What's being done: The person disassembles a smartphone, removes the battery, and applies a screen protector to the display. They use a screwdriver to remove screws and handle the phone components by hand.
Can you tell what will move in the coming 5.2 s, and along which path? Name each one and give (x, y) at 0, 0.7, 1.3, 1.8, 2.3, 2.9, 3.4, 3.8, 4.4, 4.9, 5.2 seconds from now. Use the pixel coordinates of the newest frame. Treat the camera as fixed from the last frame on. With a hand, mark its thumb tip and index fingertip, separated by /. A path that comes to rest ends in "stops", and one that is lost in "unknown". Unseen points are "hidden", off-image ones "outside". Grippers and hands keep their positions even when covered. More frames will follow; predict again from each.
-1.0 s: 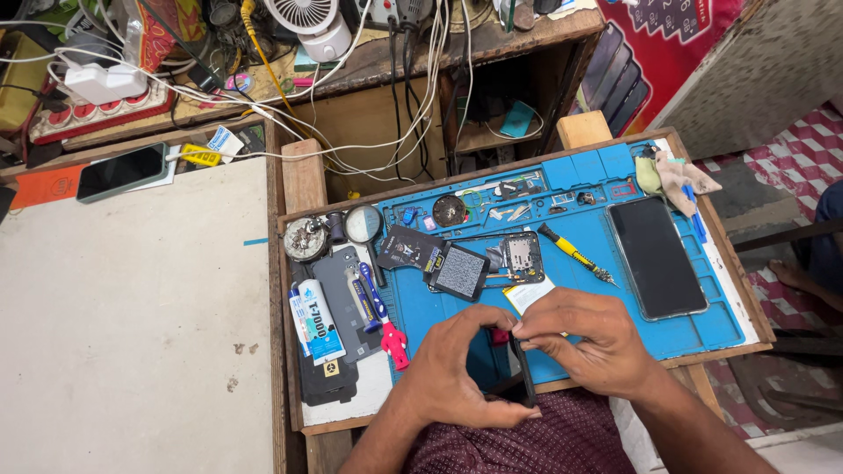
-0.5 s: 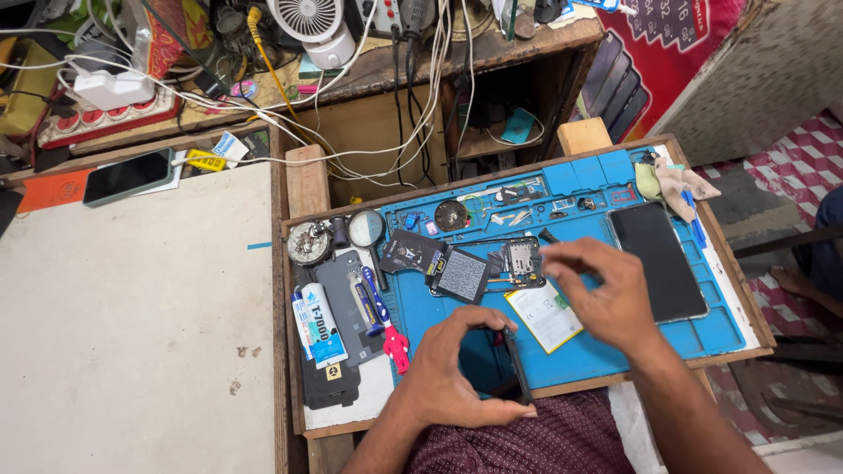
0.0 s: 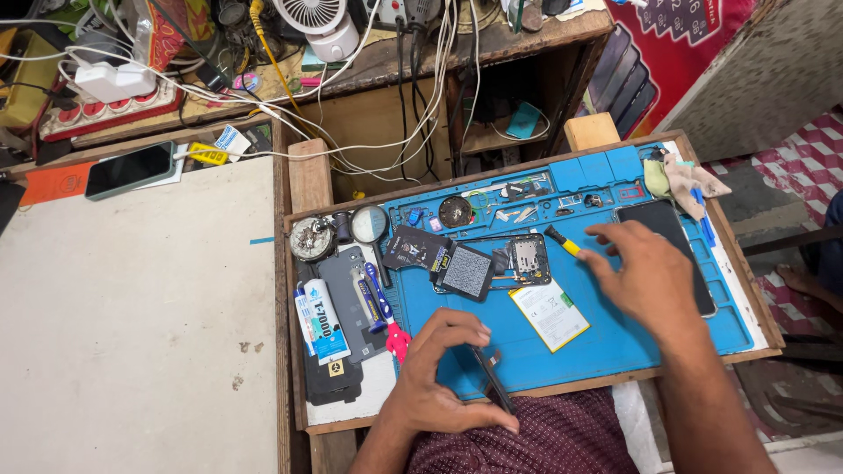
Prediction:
black smartphone display panel: (491, 379) (471, 350) (468, 345) (476, 338) (496, 337) (507, 337) (507, 336) (485, 375) (488, 385) stops
black printed plastic sheet with pale back: (440, 259) (431, 269) (566, 378) (584, 379) (582, 387) (591, 388) (585, 374) (577, 314) (537, 321) (517, 340) (515, 341)
left hand: (514, 431)/(485, 339) (482, 352)/(473, 316) (485, 336)/(485, 300) (497, 341)/(498, 302) (506, 348)/(509, 307) (508, 352)/(510, 306) (517, 350)/(511, 314) (519, 347)/(526, 323) (526, 353)/(532, 330) (530, 355)/(540, 335) (538, 356)/(546, 328)
right hand: (575, 261)/(585, 236) (483, 291)/(475, 260) (544, 313)/(542, 293) (528, 344)/(530, 314) (548, 360)/(551, 325) (551, 361)/(551, 328) (556, 368)/(526, 313) (535, 328)/(523, 308) (539, 329)/(532, 318) (545, 331)/(532, 323) (540, 335)/(520, 326)

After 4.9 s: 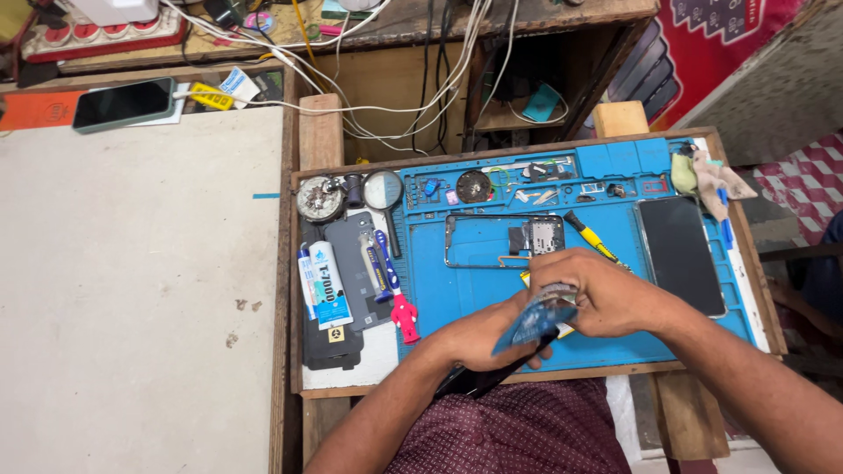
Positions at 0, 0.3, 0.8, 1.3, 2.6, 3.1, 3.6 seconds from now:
black smartphone display panel: (493, 369) (491, 368) (493, 353) (477, 343) (502, 348) (494, 356) (494, 367)
black printed plastic sheet with pale back: (537, 323) (537, 322) (482, 250) (445, 259) (506, 260) (579, 360) (575, 379)
left hand: (535, 339)/(546, 320) (543, 341)/(552, 313) (527, 333)/(542, 340) (507, 320)/(527, 309) (517, 330)/(550, 313) (518, 320)/(555, 329) (522, 330)/(546, 334)
right hand: (556, 316)/(545, 307) (550, 320)/(532, 309) (542, 293)/(532, 268) (539, 267)/(540, 230) (546, 296)/(544, 280) (570, 322)/(557, 304) (565, 355)/(554, 321)

